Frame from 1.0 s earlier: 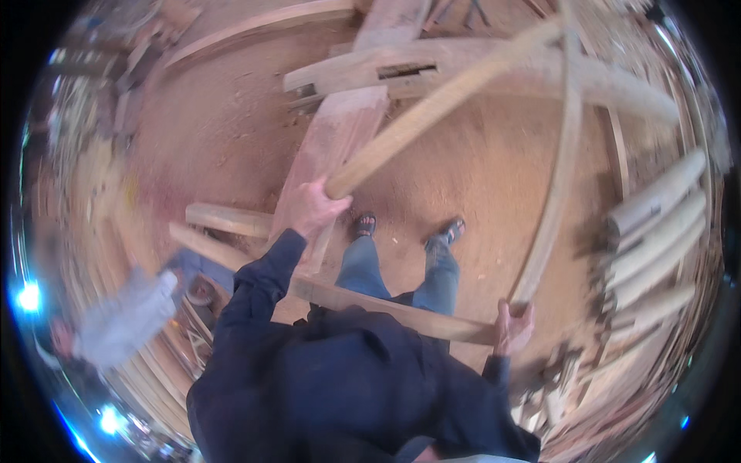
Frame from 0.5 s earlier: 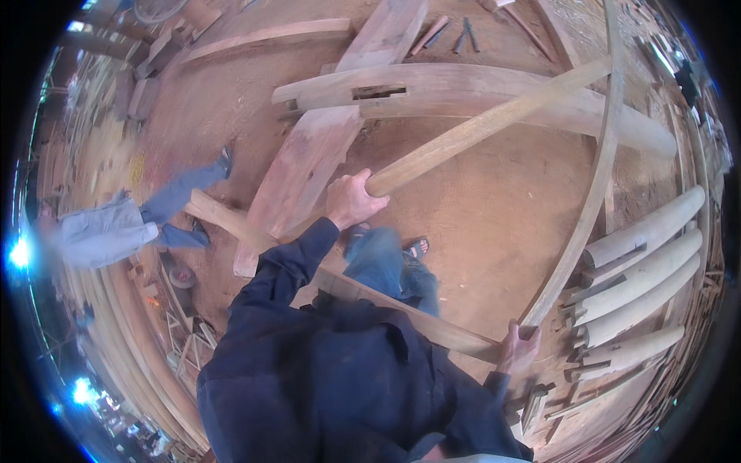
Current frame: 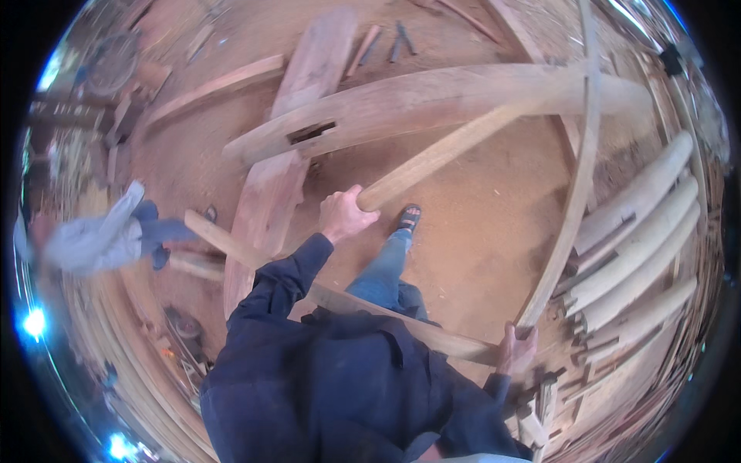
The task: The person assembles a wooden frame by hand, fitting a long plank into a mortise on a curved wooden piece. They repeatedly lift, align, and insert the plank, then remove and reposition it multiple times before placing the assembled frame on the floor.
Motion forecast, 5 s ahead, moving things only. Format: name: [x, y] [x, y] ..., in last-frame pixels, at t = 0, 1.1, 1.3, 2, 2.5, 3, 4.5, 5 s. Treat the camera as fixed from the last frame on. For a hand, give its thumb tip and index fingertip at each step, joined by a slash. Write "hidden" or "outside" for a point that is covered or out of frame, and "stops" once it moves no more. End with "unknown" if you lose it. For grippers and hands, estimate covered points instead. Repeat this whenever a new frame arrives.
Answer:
triangular wooden frame: [463, 141] [647, 170] [655, 173] [681, 221] [677, 241] [676, 237] [670, 242] [673, 231]
left hand: [377, 216]/[362, 198] [603, 155]/[597, 142] [616, 148]/[611, 137] [668, 168]/[667, 159] [674, 191]/[674, 189] [676, 191]/[676, 190] [675, 217]/[677, 220] [664, 133]/[661, 129]
right hand: [510, 326]/[521, 333] [608, 291]/[608, 298] [616, 281]/[616, 290] [645, 252]/[639, 263] [657, 227]/[653, 235] [659, 209]/[656, 213] [664, 188]/[658, 194] [682, 208]/[678, 208]

